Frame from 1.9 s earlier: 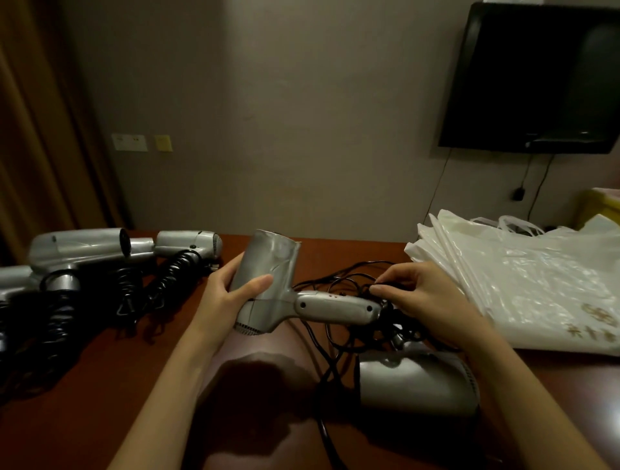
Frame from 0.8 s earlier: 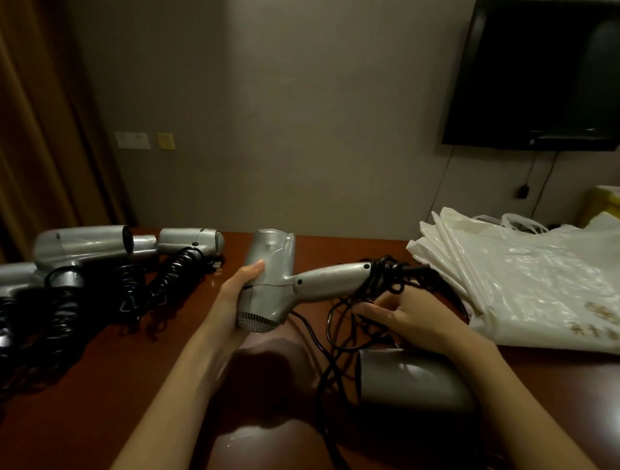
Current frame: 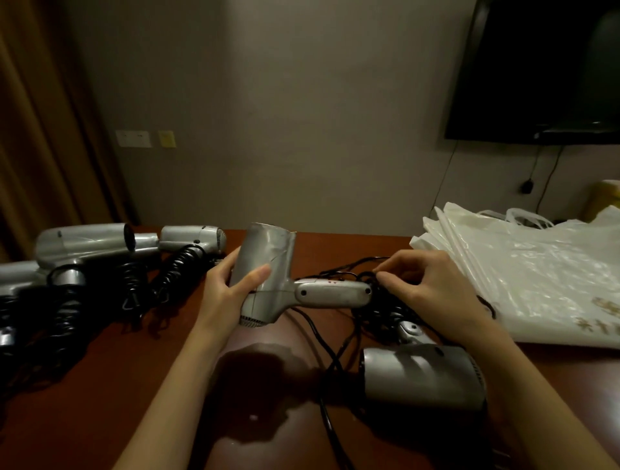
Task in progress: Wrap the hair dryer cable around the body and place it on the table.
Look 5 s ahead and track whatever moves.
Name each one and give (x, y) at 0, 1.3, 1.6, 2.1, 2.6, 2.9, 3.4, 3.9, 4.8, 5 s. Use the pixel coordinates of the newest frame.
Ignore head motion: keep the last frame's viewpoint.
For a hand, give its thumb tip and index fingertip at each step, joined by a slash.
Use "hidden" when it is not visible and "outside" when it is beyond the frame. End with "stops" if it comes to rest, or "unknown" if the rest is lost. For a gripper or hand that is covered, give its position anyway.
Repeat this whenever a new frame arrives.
silver hair dryer with black cord: (273, 286) (274, 292) (288, 303) (276, 284) (274, 280) (277, 279) (262, 271) (279, 269) (288, 285) (285, 283)
left hand: (270, 267)/(271, 251) (267, 267)/(285, 281) (282, 279)/(291, 273) (272, 266)/(272, 247) (272, 267)/(259, 231) (275, 264)/(256, 230) (259, 253)/(246, 236) (267, 252)/(271, 247) (287, 268)/(289, 249) (283, 266)/(277, 237)
right hand: (374, 272)/(368, 272) (367, 312)/(367, 311) (379, 297)/(367, 293) (394, 269)/(392, 250) (399, 283)/(396, 283) (402, 269)/(395, 285) (392, 284)/(369, 268) (379, 282)/(379, 322) (384, 269)/(381, 291) (394, 274)/(369, 274)

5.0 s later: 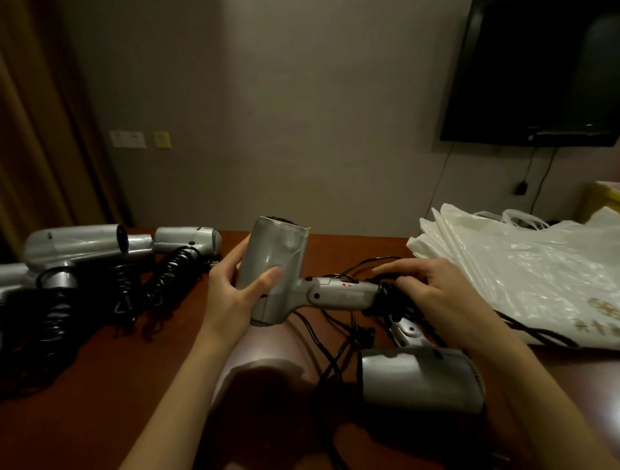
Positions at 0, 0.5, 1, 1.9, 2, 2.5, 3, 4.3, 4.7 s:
silver hair dryer with black cord: (282, 285) (291, 287) (272, 276) (263, 268) (259, 268) (258, 265) (271, 285) (274, 292) (251, 271)
left hand: (280, 268)/(274, 239) (293, 273)/(273, 234) (270, 259)/(250, 232) (253, 249)/(258, 240) (249, 247)/(257, 240) (244, 247)/(258, 241) (263, 267)/(275, 264) (274, 273)/(272, 248) (258, 254)/(235, 235)
right hand: (393, 275)/(367, 275) (402, 285)/(399, 284) (410, 278)/(401, 304) (338, 283)/(339, 294) (335, 283)/(330, 284) (326, 302)/(324, 322) (345, 284)/(344, 277) (359, 241)/(360, 243) (349, 245)/(349, 260)

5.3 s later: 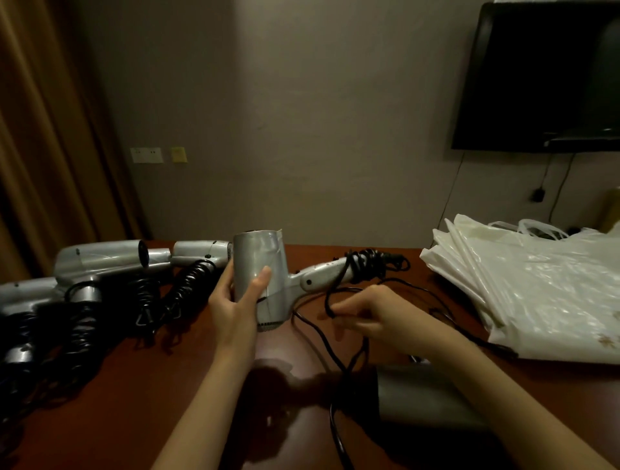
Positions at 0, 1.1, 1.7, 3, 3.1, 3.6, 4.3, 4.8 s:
silver hair dryer with black cord: (271, 285) (269, 289) (264, 287) (293, 304) (285, 299) (267, 285) (279, 285) (291, 309)
left hand: (270, 271)/(259, 252) (269, 276)/(252, 248) (253, 270)/(251, 264) (297, 289)/(283, 255) (288, 282)/(272, 250) (267, 266)/(247, 246) (273, 269)/(272, 258) (283, 288)/(289, 285)
right hand: (334, 319)/(318, 316) (362, 273)/(353, 266) (346, 310)/(329, 315) (364, 261)/(370, 275) (376, 256)/(365, 261) (380, 269)/(368, 302) (338, 312)/(368, 333) (366, 306)/(402, 310)

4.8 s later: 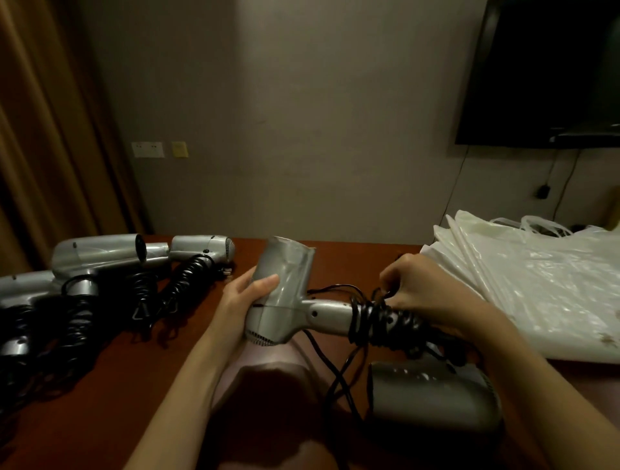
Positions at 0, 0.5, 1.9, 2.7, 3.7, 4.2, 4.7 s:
silver hair dryer with black cord: (286, 304) (282, 290) (273, 281) (301, 301) (262, 279) (269, 275) (310, 300)
left hand: (278, 283)/(285, 280) (283, 276)/(264, 240) (265, 261)/(271, 254) (303, 286)/(298, 250) (252, 259)/(252, 254) (255, 253)/(265, 251) (305, 281)/(315, 277)
right hand: (362, 302)/(398, 306) (355, 276)/(340, 280) (345, 303)/(347, 320) (358, 275)/(364, 285) (338, 283)/(315, 268) (339, 309)/(336, 333) (382, 304)/(376, 308)

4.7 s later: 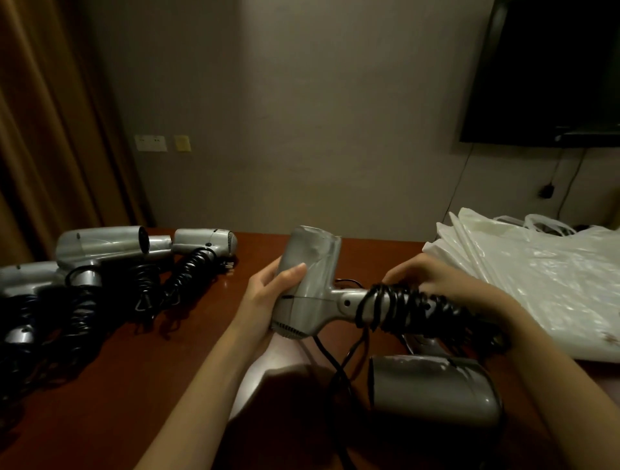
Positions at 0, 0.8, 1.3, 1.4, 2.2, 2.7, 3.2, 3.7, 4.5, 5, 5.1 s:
silver hair dryer with black cord: (312, 294) (276, 276) (273, 274) (275, 273) (300, 298) (232, 290) (210, 250) (230, 265) stops
silver hair dryer with black cord: (432, 381) (432, 381) (432, 381) (432, 381) (432, 381) (432, 381) (432, 381) (432, 381) (438, 382) (419, 361) (381, 337)
left hand: (308, 274)/(318, 270) (281, 255)/(261, 243) (263, 252)/(265, 250) (267, 248)/(271, 251) (296, 273)/(305, 275) (233, 254)/(233, 257) (213, 306)/(201, 277) (212, 310)/(207, 278) (385, 338)/(377, 348) (401, 340)/(376, 310) (378, 296)/(365, 294)
right hand: (383, 299)/(378, 303) (333, 286)/(317, 281) (327, 295)/(334, 331) (330, 294)/(340, 327) (357, 286)/(358, 273) (236, 326)/(253, 275) (201, 264)/(233, 259) (211, 272)/(238, 267) (409, 335)/(394, 332) (422, 352)/(396, 316) (397, 326)/(388, 299)

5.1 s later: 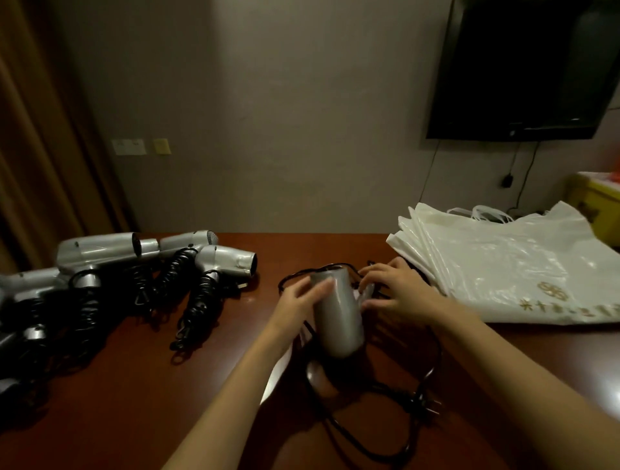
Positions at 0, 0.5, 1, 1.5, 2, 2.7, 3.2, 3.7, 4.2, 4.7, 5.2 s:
silver hair dryer with black cord: (341, 312) (280, 294) (252, 282) (248, 284) (257, 292) (264, 299) (269, 295) (255, 285) (274, 308) (253, 285) (244, 279)
left hand: (338, 280)/(332, 280) (256, 259)/(283, 274) (233, 262)/(261, 267) (231, 263)/(260, 264) (251, 275)/(271, 279) (257, 281)/(284, 277) (267, 273)/(270, 268) (252, 264)/(264, 265) (272, 281)/(282, 280) (250, 266)/(252, 260) (242, 259)/(242, 256)
right hand: (359, 305)/(352, 284) (370, 289)/(362, 277) (352, 231)/(350, 241) (350, 275)/(344, 292) (326, 263)/(326, 273) (344, 302)/(359, 312) (332, 288)/(317, 289) (331, 299)/(352, 334) (349, 300)/(366, 312) (341, 269)/(331, 274) (333, 274)/(320, 253)

